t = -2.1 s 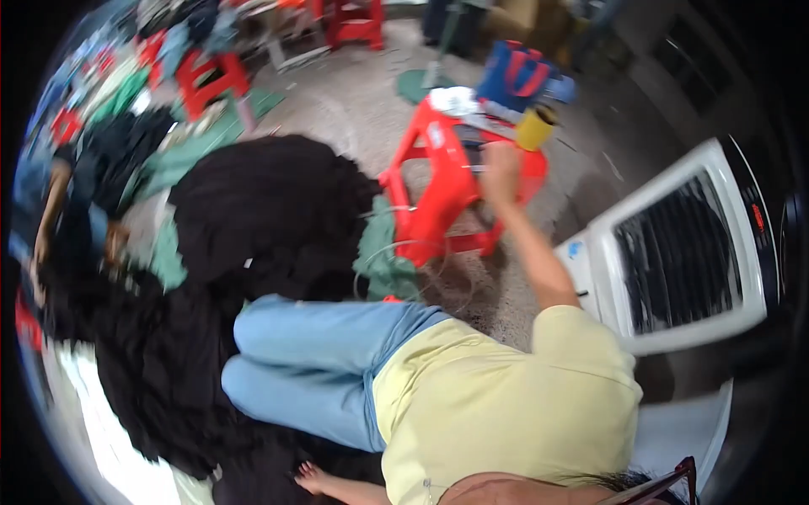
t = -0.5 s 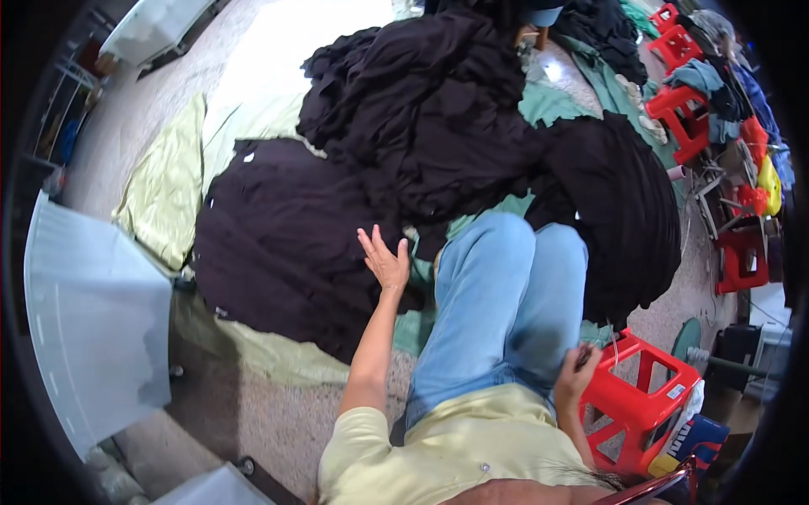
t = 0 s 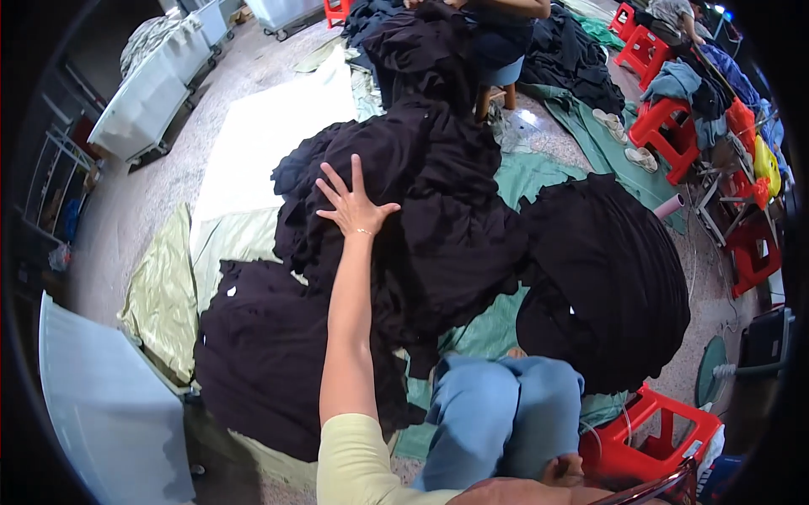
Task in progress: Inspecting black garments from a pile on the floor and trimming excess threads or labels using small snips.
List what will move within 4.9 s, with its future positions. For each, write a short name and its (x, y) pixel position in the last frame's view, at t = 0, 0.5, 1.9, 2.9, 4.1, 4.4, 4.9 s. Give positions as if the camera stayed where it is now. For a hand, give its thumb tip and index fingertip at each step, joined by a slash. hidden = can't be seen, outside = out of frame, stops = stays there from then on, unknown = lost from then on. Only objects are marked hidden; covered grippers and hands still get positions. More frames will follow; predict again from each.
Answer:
small thread snips: hidden hidden (593, 466) hidden hidden (526, 437) (568, 408)
black garment: (398, 177) (394, 177) (486, 467) outside (513, 465) (506, 469) (510, 463)
left hand: (396, 208)/(355, 154) (361, 217)/(337, 193) (420, 488)/(392, 451) outside (499, 439)/(504, 433) (491, 440)/(496, 432) (483, 439)/(481, 432)
right hand: (556, 455)/(562, 454) (545, 461)/(550, 463) (583, 456)/(587, 453) (711, 462)/(713, 461) (594, 405)/(590, 390) (522, 440)/(535, 430) (562, 409)/(560, 403)

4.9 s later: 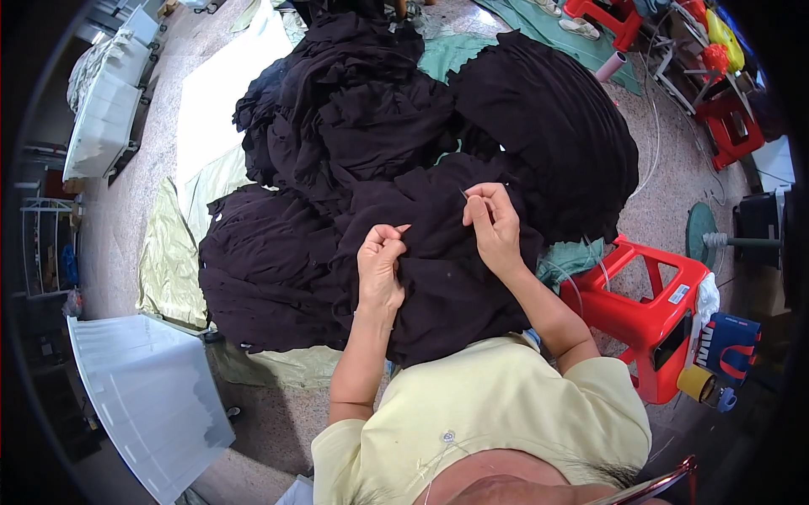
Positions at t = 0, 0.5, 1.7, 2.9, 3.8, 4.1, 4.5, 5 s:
small thread snips: (475, 202) (471, 220) (508, 193) (549, 202) (510, 183) (515, 186) (503, 188) (540, 208)
black garment: (440, 268) (452, 269) (475, 262) (486, 254) (194, 237) (114, 284) (231, 326) (261, 290)
black garment: hidden hidden hidden hidden (401, 282) (401, 282) (401, 282) (443, 261)
left hand: (407, 243)/(400, 233) (416, 230)/(421, 229) (460, 199)/(453, 198) (511, 264)/(503, 236) (42, 351)/(41, 341) (43, 331)/(42, 320) (260, 338)/(255, 337) (352, 255)/(349, 250)
right hand: (467, 201)/(467, 199) (461, 223)/(467, 211) (506, 190)/(504, 188) (539, 195)/(543, 196) (496, 188)/(492, 190) (499, 187)/(496, 189) (488, 190)/(486, 190) (526, 202)/(524, 208)

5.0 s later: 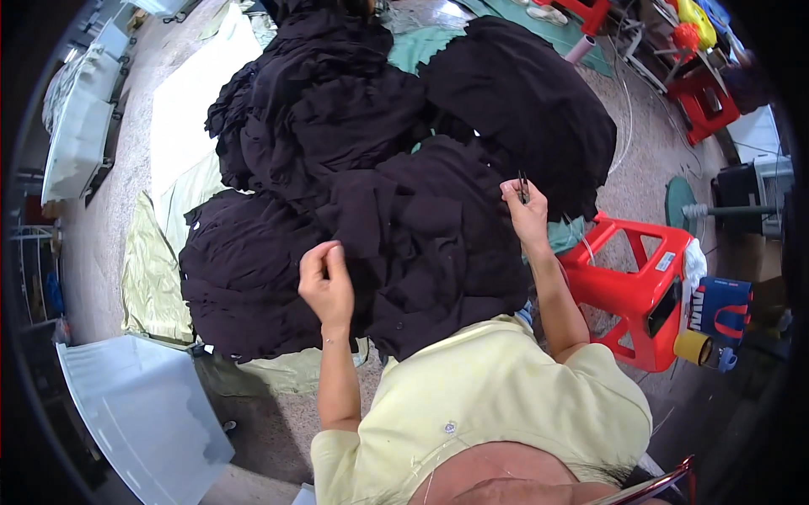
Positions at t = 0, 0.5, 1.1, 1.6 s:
small thread snips: (522, 188) (460, 185) (460, 147) (454, 191)
black garment: (430, 246) (415, 252) (405, 255) (405, 261)
left hand: (334, 249)/(331, 245) (347, 236)/(347, 226) (322, 141)/(331, 147) (367, 292)/(350, 303)
right hand: (507, 183)/(506, 189) (424, 206)/(421, 161) (429, 156)/(431, 147) (425, 202)/(427, 180)

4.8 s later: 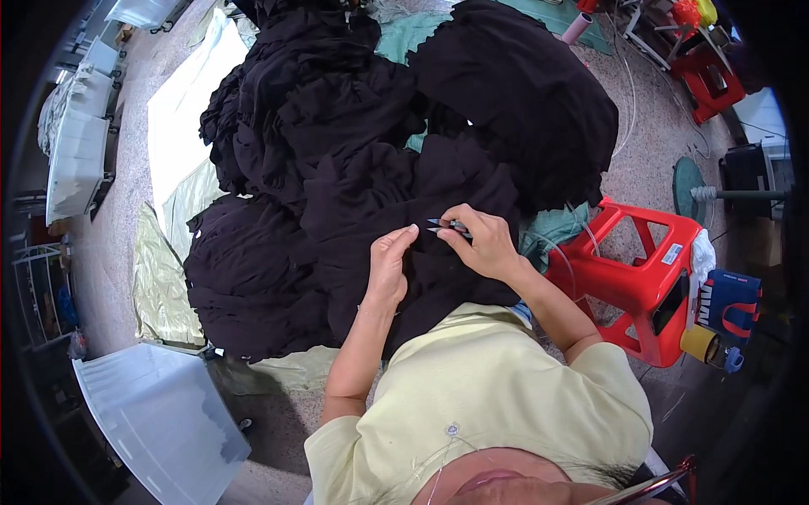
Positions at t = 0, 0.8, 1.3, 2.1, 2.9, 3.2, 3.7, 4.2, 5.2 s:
small thread snips: (449, 227) (502, 198) (476, 201) (482, 203) (504, 188) (483, 200) (480, 187) (527, 202) (547, 168)
black garment: (430, 259) (460, 243) (466, 246) (467, 248) (467, 244) (466, 247) (465, 248) (473, 240) (379, 282)
left hand: (415, 228)/(423, 230) (450, 197)/(450, 202) (442, 201)/(438, 203) (442, 202)/(434, 191) (448, 200)/(438, 198) (435, 188)/(441, 190) (433, 190)/(442, 192) (433, 180)/(437, 177) (411, 260)/(377, 204)
right hand: (444, 229)/(449, 220) (498, 196)/(504, 192) (469, 204)/(479, 198) (478, 205)/(489, 196) (501, 187)/(505, 184) (477, 201)/(487, 197) (484, 187)/(488, 183) (509, 199)/(506, 197) (515, 177)/(512, 164)

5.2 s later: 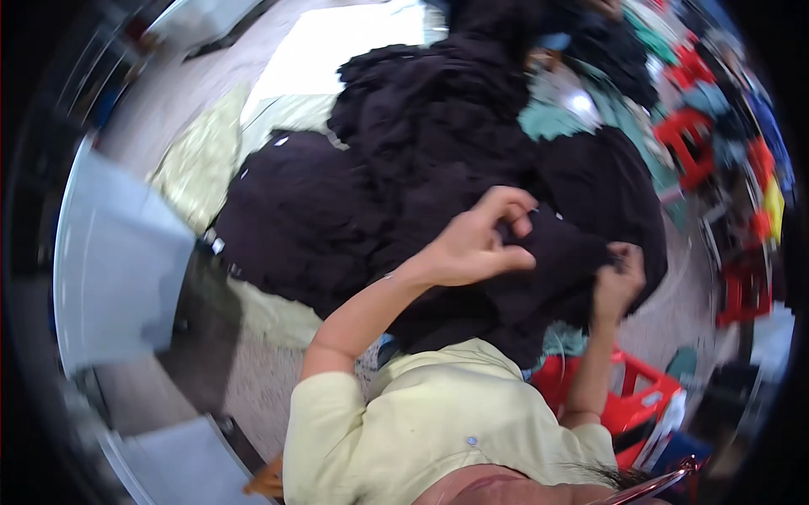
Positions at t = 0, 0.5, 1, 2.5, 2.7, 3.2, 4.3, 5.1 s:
small thread snips: (619, 263) (558, 176) (524, 175) (531, 349) (539, 342) (560, 324) (612, 325) (416, 177)
black garment: (506, 259) (364, 202) (158, 167) (300, 216) stops
black garment: hidden hidden (455, 263) (500, 267) (496, 271) (498, 299) (485, 291) (460, 280)
left hand: (526, 261)/(532, 208) (177, 93)/(173, 82) (106, 184)/(101, 173) (460, 296)/(458, 284) (455, 306)/(458, 299) (397, 343)/(389, 330) (365, 290)/(366, 279) (406, 237)/(412, 227)
right hand: (595, 258)/(599, 247) (530, 165)/(528, 164) (502, 176)/(505, 181) (515, 348)/(524, 340) (522, 341)/(526, 331) (542, 330)/(538, 325) (596, 331)/(597, 318) (423, 213)/(400, 191)

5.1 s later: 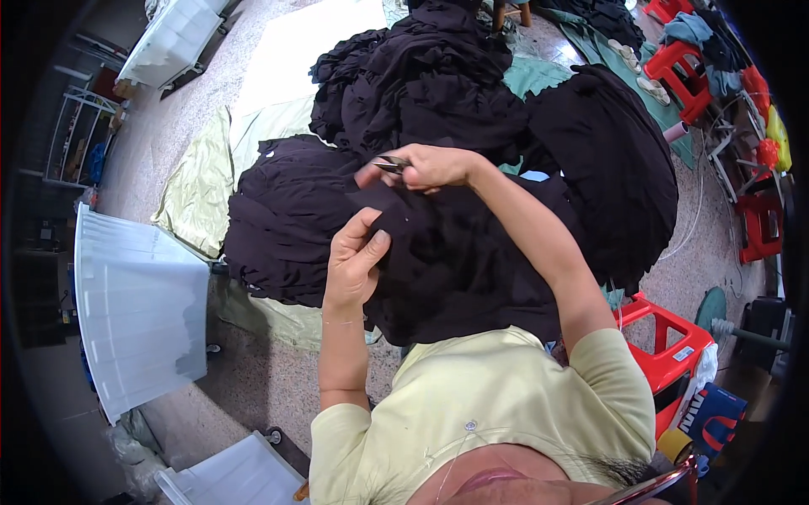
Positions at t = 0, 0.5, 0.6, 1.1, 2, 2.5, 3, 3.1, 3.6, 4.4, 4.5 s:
small thread snips: (392, 165) (764, 295) (747, 288) (653, 261) (537, 236) (528, 235) (549, 234) (551, 234) (531, 233) (555, 236) (552, 236)
black garment: (455, 265) (557, 303) (552, 310) (499, 264) (492, 260) (496, 259) stops
left hand: (386, 232)/(391, 221) (442, 290)/(451, 266) (459, 271)/(464, 262) (511, 233)/(504, 222) (506, 229)/(507, 228) (509, 230)/(510, 231) (504, 221)/(504, 224) (511, 226)/(509, 228) (511, 224)/(513, 226) (525, 218)/(524, 219) (525, 218)/(524, 219)
right hand: (403, 203)/(380, 182) (745, 234)/(739, 231) (710, 233)/(709, 230) (555, 230)/(559, 223) (533, 238)/(541, 235) (529, 239)/(536, 238) (549, 233)/(552, 234) (549, 234)/(554, 234) (531, 237)/(540, 235) (551, 237)/(559, 235) (549, 237)/(557, 235)

